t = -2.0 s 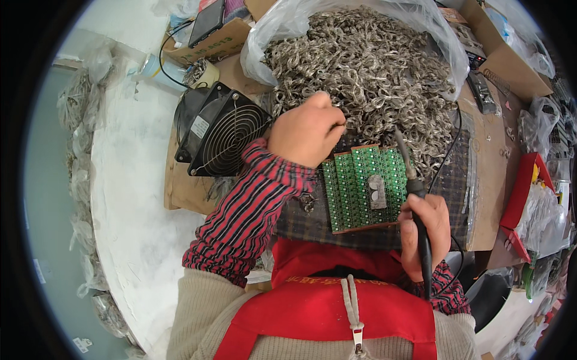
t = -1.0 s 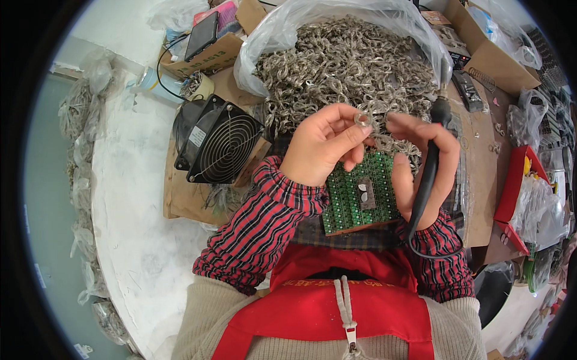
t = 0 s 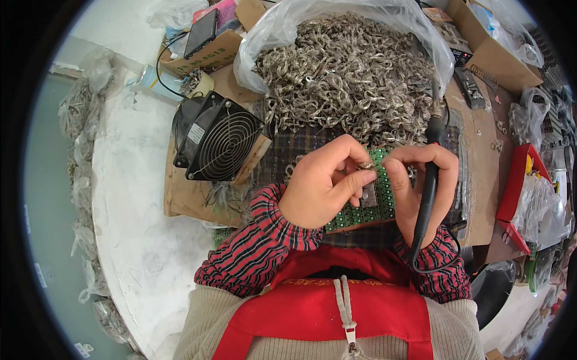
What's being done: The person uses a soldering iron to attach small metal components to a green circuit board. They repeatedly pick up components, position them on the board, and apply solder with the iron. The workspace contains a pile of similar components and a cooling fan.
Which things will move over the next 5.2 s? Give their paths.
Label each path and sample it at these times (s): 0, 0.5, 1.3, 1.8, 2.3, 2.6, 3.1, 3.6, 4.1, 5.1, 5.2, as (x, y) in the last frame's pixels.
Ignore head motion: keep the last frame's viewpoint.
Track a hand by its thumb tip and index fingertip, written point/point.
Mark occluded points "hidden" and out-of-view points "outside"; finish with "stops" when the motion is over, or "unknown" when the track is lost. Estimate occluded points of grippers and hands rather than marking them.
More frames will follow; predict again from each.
black soldering iron: (435, 139) (421, 157) (414, 176) (375, 205) (358, 235) (356, 234) (356, 232) stops
small coiled silver wire: (364, 166) (350, 181) (338, 192) (302, 210) (301, 211) (300, 213) (302, 214) hidden hidden (310, 218) (310, 218)
left hand: (369, 176)/(365, 166) (367, 185)/(364, 184) (358, 195)/(351, 196) (319, 209)/(315, 208) (318, 204)/(315, 203) (318, 205)/(315, 204) (318, 206)/(313, 204) (316, 208)/(313, 206) (315, 206)/(310, 204) (313, 202)/(309, 198) (313, 202)/(308, 198)
right hand: (386, 162)/(411, 153) (376, 186)/(400, 172) (380, 197)/(394, 188) (364, 259)/(366, 211) (354, 250)/(350, 237) stops

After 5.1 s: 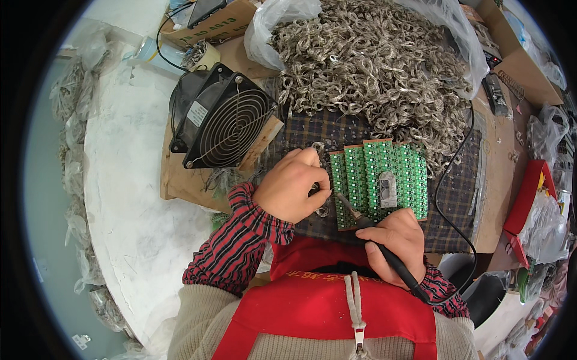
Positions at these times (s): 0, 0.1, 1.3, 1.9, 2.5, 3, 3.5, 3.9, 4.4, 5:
black soldering iron: (369, 229) (368, 228) (445, 202) (476, 122) (456, 150) (475, 163) (445, 166) (451, 173) (431, 180) (381, 237)
small coiled silver wire: hidden hidden hidden (428, 132) (390, 170) (363, 173) (364, 185) (357, 189) (360, 193) (310, 212)
left hand: (325, 194)/(321, 189) (325, 194)/(320, 189) (396, 129)/(378, 121) (414, 127)/(415, 137) (379, 179)/(393, 155) (383, 179)/(377, 178) (383, 189)/(379, 181) (372, 189)/(366, 186) (378, 200)/(372, 196) (325, 209)/(323, 206)
right hand: (367, 246)/(362, 233) (367, 246)/(361, 234) (423, 231)/(436, 205) (420, 145)/(451, 123) (411, 173)/(430, 163) (434, 184)/(453, 165) (402, 187)/(421, 170) (410, 193)/(430, 180) (392, 202)/(411, 188) (373, 256)/(374, 242)

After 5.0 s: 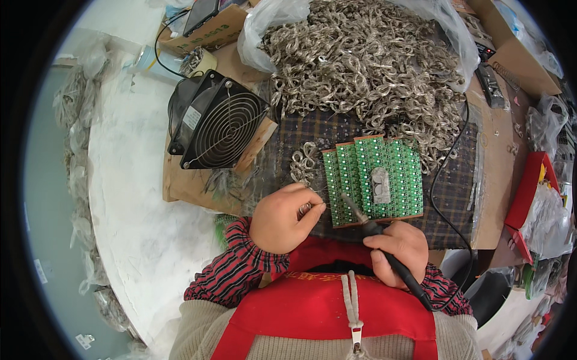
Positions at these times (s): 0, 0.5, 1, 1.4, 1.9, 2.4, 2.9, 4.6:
black soldering iron: (375, 234) (365, 237) (364, 233) (368, 233) (368, 234) (399, 230) (366, 235) (460, 177)
left hand: (321, 207)/(319, 205) (323, 201)/(319, 200) (324, 202)/(318, 201) (324, 203)/(320, 201) (324, 207)/(319, 202) (335, 149)/(328, 145) (322, 203)/(317, 201) (404, 101)/(393, 103)
right hand: (369, 252)/(368, 239) (365, 251)/(360, 242) (362, 248)/(359, 239) (366, 248)/(362, 241) (367, 250)/(364, 242) (389, 250)/(390, 237) (364, 251)/(361, 243) (445, 202)/(450, 177)

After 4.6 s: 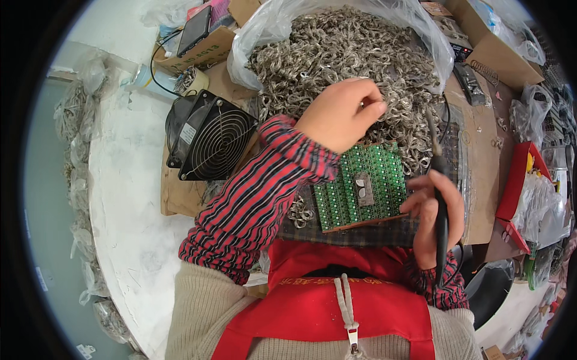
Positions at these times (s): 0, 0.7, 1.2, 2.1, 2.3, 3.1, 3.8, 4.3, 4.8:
black soldering iron: (439, 173) (427, 135) (422, 155) (403, 179) (401, 177) (358, 243) stops
small coiled silver wire: hidden (375, 161) (362, 183) (340, 196) (339, 194) (301, 217) (303, 219) stops
left hand: (381, 108)/(372, 111) (377, 171)/(378, 153) (366, 184)/(363, 177) (356, 201)/(350, 207) (359, 198)/(352, 200) (314, 216)/(310, 216) stops
right hand: (427, 199)/(429, 174) (385, 166)/(407, 144) (380, 182)/(398, 171) (370, 205)/(384, 191) (371, 202)/(385, 190) (356, 258)/(352, 253) (355, 255)/(351, 250) (358, 255)/(354, 250) (358, 257)/(356, 252)

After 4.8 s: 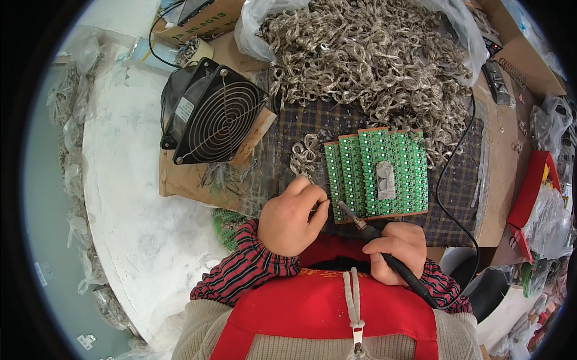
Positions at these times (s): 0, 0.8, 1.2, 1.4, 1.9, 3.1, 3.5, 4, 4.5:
black soldering iron: (372, 237) (371, 234) (393, 227) (428, 215) (461, 173) (456, 151) (446, 157) (438, 174) (373, 242)
small coiled silver wire: hidden hidden hidden hidden hidden (371, 160) (365, 169) (351, 174) (314, 210)
left hand: (325, 205)/(320, 204) (325, 205)/(321, 202) (326, 197)/(324, 192) (366, 156)/(355, 150) (382, 86)/(381, 92) (390, 171)/(386, 167) (383, 178)/(379, 178) (363, 184)/(356, 184) (326, 210)/(323, 209)
right hand: (370, 253)/(369, 248) (368, 250)/(366, 245) (386, 246)/(387, 238) (412, 237)/(419, 222) (441, 200)/(447, 172) (415, 178)/(435, 153) (399, 180)/(422, 167) (395, 200)/(411, 178) (369, 256)/(367, 252)

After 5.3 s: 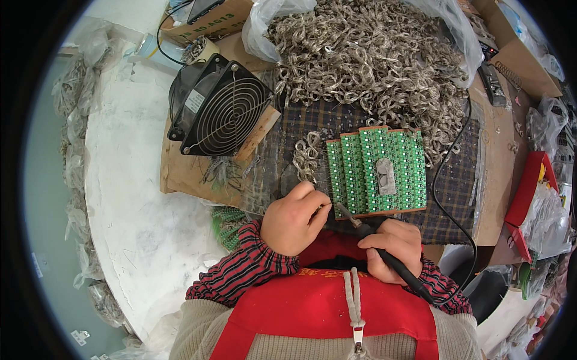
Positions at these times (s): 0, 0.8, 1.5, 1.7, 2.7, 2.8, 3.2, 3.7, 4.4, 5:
black soldering iron: (369, 235) (375, 236) (442, 202) (451, 178) (458, 140) (445, 144) (445, 144) (427, 156) (414, 153) (431, 167)
small gray solder block: (386, 176) (386, 176) (386, 176) (386, 176) (386, 176) (386, 176) (386, 176) (402, 166) (387, 175) (386, 175)
small coiled silver wire: hidden hidden hidden (387, 107) (398, 154) (389, 152) (370, 162) (345, 167) (338, 174) (350, 181)
left hand: (327, 208)/(323, 206) (328, 209)/(325, 205) (384, 111)/(375, 102) (382, 93)/(375, 93) (391, 152)/(399, 140) (389, 155)/(399, 144) (385, 164)/(387, 164) (363, 175)/(359, 174) (357, 183)/(354, 182) (371, 187)/(366, 186)
right hand: (368, 249)/(364, 244) (374, 251)/(372, 245) (422, 223)/(433, 203) (432, 205)/(439, 179) (405, 154)/(427, 147) (394, 162)/(415, 154) (400, 168)/(421, 156) (403, 188)/(410, 166) (390, 198)/(399, 173) (385, 191)/(406, 181)

